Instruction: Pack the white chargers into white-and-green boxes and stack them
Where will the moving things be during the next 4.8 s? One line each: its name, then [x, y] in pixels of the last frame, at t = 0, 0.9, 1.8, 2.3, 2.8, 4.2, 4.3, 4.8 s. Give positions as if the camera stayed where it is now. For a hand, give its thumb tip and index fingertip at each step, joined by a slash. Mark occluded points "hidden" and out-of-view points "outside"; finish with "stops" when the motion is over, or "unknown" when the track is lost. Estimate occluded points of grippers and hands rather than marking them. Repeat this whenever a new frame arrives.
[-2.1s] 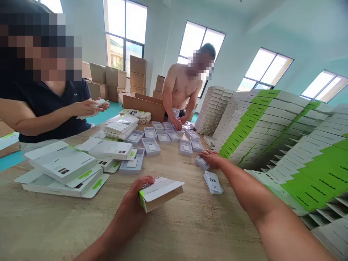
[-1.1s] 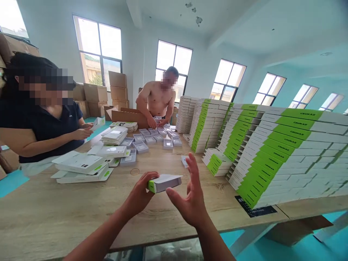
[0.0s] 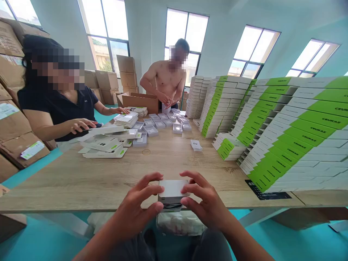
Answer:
white-and-green box: [172, 194] [174, 194] [233, 137] stops
white-and-green box: hidden [124, 131] [124, 131] [124, 131] [124, 131] [139, 120] [145, 123] [173, 147]
clear tray with white charger: [140, 140] [140, 140] [140, 140] [140, 140] [140, 140] [172, 158] stops
left hand: [160, 199]/[164, 194] [166, 198]/[165, 180] [162, 201]/[171, 191] [156, 185]/[157, 188] [155, 153]/[159, 154] [134, 122]/[138, 121] [139, 125]/[144, 123] [165, 145]/[157, 121]
right hand: [183, 199]/[180, 195] [189, 196]/[185, 188] [194, 151]/[193, 147] [171, 163]/[170, 167] [170, 163]/[168, 166] [177, 150]/[176, 147] [175, 151]/[176, 145] [176, 157]/[169, 152]

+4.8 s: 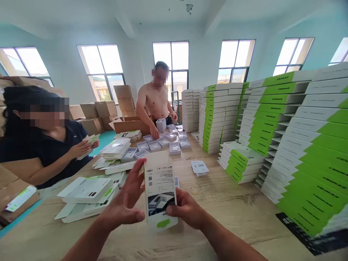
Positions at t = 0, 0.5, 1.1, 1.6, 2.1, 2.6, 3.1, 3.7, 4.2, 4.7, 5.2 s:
white-and-green box: [160, 193] [150, 189] [141, 187] [144, 188] [148, 190] [166, 209] [159, 254] outside outside outside outside
clear tray with white charger: [171, 196] [170, 196] [170, 196] [170, 196] [174, 222] [183, 221] [156, 230] outside hidden hidden hidden
small white leaflet: [200, 167] [197, 166] [184, 171] [163, 181] hidden hidden hidden hidden hidden hidden hidden
right hand: [168, 209]/[159, 195] [196, 181]/[189, 170] [192, 171]/[186, 169] [176, 186]/[162, 181] [186, 228]/[165, 203] [173, 240]/[186, 197] outside/[188, 223] outside outside outside outside

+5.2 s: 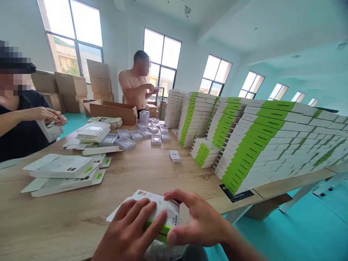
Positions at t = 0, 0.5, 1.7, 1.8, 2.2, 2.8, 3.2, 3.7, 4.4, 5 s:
white-and-green box: [152, 213] [205, 143] [210, 143] stops
white-and-green box: [61, 165] [61, 165] [116, 202] [119, 199] [128, 190] [126, 174] [107, 156] [117, 169] [118, 170] [108, 162]
clear tray with white charger: [156, 139] [156, 139] [156, 139] [156, 139] [156, 139] [156, 139] [156, 139] [156, 139] [156, 139] [149, 155]
small white leaflet: [175, 154] [175, 154] [175, 156] [175, 156] [173, 149] [149, 161] [128, 172] hidden hidden hidden
left hand: [157, 230]/[168, 215] [147, 224]/[155, 214] [109, 184]/[116, 178] [95, 193]/[123, 180] [112, 199]/[140, 182] [126, 183]/[130, 172] [118, 166]/[116, 162] [119, 176]/[124, 163] [119, 177]/[123, 164] [114, 170]/[111, 161]
right hand: [165, 247]/[164, 209] [206, 145]/[205, 142] [175, 158]/[175, 154] [175, 157]/[176, 155] [178, 149]/[176, 154] [142, 172]/[139, 164] [128, 191]/[130, 176] unknown

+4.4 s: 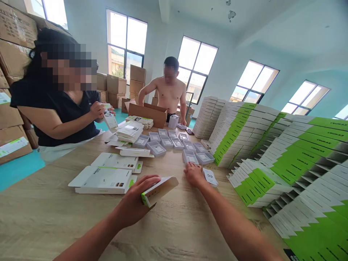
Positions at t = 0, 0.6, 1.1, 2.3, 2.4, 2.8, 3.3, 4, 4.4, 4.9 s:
white-and-green box: [159, 191] [149, 176] [148, 229] outside outside outside outside outside outside outside
clear tray with white charger: [190, 157] [187, 171] [176, 232] outside outside outside hidden hidden hidden hidden
left hand: [155, 194]/[162, 179] [150, 184]/[148, 171] [138, 230]/[156, 209] outside outside outside outside outside outside outside
right hand: [185, 171]/[183, 164] [178, 184]/[178, 170] [185, 255]/[175, 215] outside outside outside outside outside outside outside

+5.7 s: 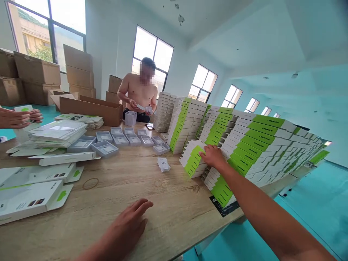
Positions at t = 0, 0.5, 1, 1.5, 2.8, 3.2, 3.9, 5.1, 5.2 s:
white-and-green box: [66, 157] [66, 157] [66, 157] [75, 158] [82, 229] [82, 235] [129, 186] [87, 202] [66, 190]
small white leaflet: [164, 163] [164, 163] [164, 163] [164, 163] [144, 191] [104, 224] hidden hidden hidden
left hand: [140, 219]/[153, 207] [140, 225]/[154, 214] [148, 223]/[155, 208] [87, 161]/[84, 157] [105, 195]/[107, 210] [103, 203]/[96, 220] [121, 197]/[114, 193] [87, 207]/[89, 185] [78, 194]/[76, 182]
right hand: [200, 151]/[204, 148] [198, 153]/[199, 144] [164, 168]/[163, 160] [141, 188]/[137, 189] [157, 182]/[153, 180] [129, 210]/[132, 189] [146, 179]/[142, 185] [102, 161]/[104, 153] [103, 163]/[103, 156]

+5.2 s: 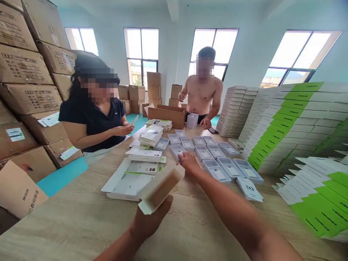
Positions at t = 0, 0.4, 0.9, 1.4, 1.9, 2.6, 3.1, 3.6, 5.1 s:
white-and-green box: [162, 188] [169, 190] [191, 224] [196, 230] outside outside outside hidden outside
clear tray with white charger: [179, 153] [193, 233] outside outside outside outside hidden hidden hidden
left hand: [172, 198]/[167, 183] [174, 198]/[173, 184] [186, 234]/[191, 211] [189, 236]/[196, 216] [198, 254]/[215, 240] outside outside outside outside
right hand: [179, 165]/[178, 157] outside/[194, 237] outside outside outside outside unknown

